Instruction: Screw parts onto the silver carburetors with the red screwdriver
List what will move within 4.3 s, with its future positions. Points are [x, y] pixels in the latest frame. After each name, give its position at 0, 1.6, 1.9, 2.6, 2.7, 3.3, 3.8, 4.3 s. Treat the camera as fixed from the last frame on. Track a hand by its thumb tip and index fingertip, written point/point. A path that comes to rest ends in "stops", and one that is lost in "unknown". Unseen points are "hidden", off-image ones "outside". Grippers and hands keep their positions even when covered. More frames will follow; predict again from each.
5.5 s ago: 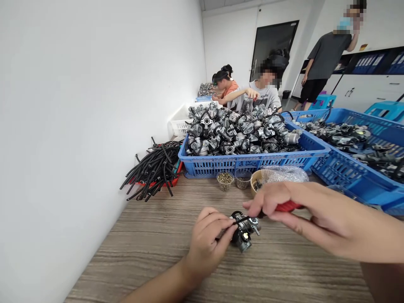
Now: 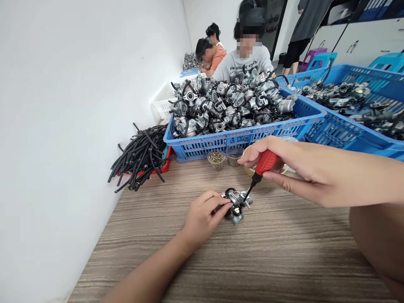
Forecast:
red screwdriver: [261, 170] [351, 138] [298, 164] [252, 187] [253, 186] [247, 181] [249, 177] [255, 177]
silver carburetor with black hose: [235, 205] [261, 228] [251, 221] [245, 217] [245, 215] [245, 210] [245, 206] [246, 203]
left hand: [229, 205]/[232, 203] [255, 211]/[255, 210] [245, 203]/[244, 201] [242, 195]/[240, 194] [242, 195]/[240, 194] [239, 192]/[238, 192] [239, 191]/[239, 190] [235, 190]/[236, 190]
right hand: [266, 182]/[248, 164] [342, 157]/[328, 135] unknown

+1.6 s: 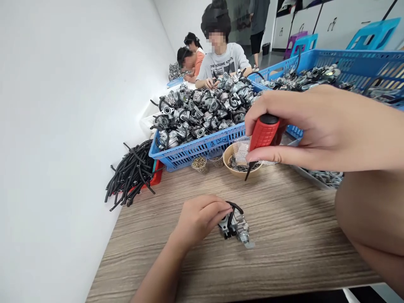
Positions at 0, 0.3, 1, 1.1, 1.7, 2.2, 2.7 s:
red screwdriver: [259, 141] [244, 164] [229, 186] [230, 186] [225, 182] [224, 178] [231, 176]
silver carburetor with black hose: [235, 225] [228, 219] [225, 216] [225, 214] [224, 210] [222, 206] [223, 203]
left hand: [230, 209]/[230, 208] [222, 203]/[222, 201] [219, 196]/[219, 195] [219, 196]/[219, 195] [217, 193]/[217, 193] [214, 193]/[215, 192] [209, 193]/[209, 193]

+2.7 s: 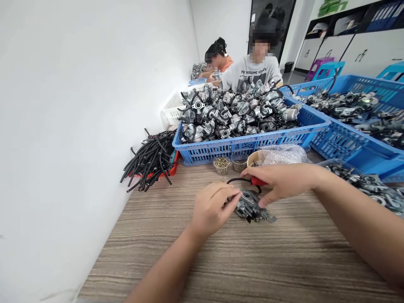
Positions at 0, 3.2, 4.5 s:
red screwdriver: [259, 182] hidden [263, 173]
silver carburetor with black hose: [250, 207] [244, 199] [243, 198]
left hand: [239, 194]/[240, 194] [251, 213]/[247, 190] [247, 214]/[247, 194]

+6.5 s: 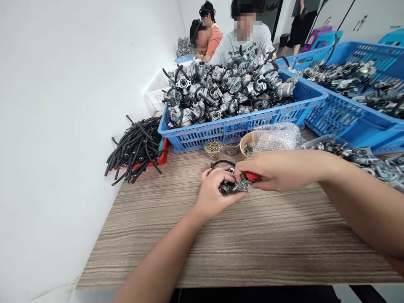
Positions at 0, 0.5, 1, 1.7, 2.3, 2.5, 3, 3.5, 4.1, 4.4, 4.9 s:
red screwdriver: [254, 177] [254, 173] [256, 169] [261, 167] [262, 167] [263, 168] [264, 166] [254, 157] [252, 168] [254, 169] [252, 172]
silver carburetor with black hose: [233, 184] [235, 183] [238, 182] [245, 183] stops
left hand: [246, 196]/[235, 184] [246, 198]/[237, 184] [244, 191]/[238, 186] [245, 187]/[241, 184] [244, 185]/[244, 184] [245, 185]/[242, 184] [246, 187]/[244, 185] stops
right hand: [255, 187]/[245, 185] [252, 184]/[245, 180] [251, 182]/[245, 179] [255, 181]/[250, 179] [257, 181]/[251, 181] [257, 179]/[254, 182] [255, 178]/[248, 179] [244, 175]/[240, 167] [243, 179]/[244, 181] [244, 179]/[248, 180] [241, 179]/[245, 182]

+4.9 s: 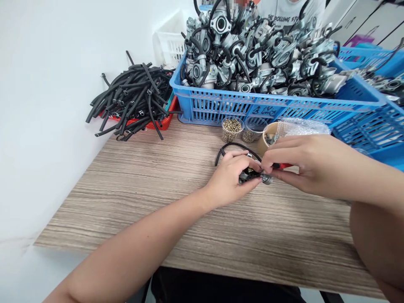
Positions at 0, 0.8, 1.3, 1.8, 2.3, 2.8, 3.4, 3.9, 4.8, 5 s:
red screwdriver: [284, 165] [276, 167] [279, 167] [304, 139] [302, 141] [289, 152] [291, 148] [285, 151] [277, 160] [273, 164]
left hand: [259, 180]/[262, 174] [260, 182]/[258, 174] [258, 182]/[258, 174] [259, 177]/[261, 172] [242, 154]/[251, 150] [259, 160]/[249, 154] [259, 158]/[253, 158] [254, 161]/[250, 159] [258, 180]/[262, 175] [258, 180]/[262, 175]
right hand: [268, 170]/[267, 175] [266, 167]/[270, 176] [267, 171]/[270, 176] [286, 145]/[283, 149] [286, 148]/[278, 150] [266, 166]/[262, 159] [265, 158]/[263, 153] [264, 157]/[259, 156] [263, 168]/[264, 169] [262, 169]/[267, 170]

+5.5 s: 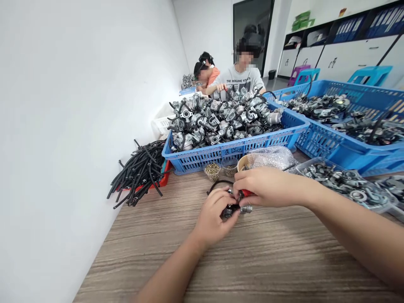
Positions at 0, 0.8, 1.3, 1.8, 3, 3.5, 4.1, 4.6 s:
red screwdriver: [248, 194] [245, 194] [243, 193] [241, 193] hidden hidden [350, 119] [261, 155]
left hand: [240, 211]/[240, 206] [237, 211]/[238, 207] [237, 212]/[239, 208] [237, 212]/[238, 208] [233, 210]/[241, 202] [230, 209]/[242, 202] [234, 205]/[240, 203] [238, 205]/[242, 203]

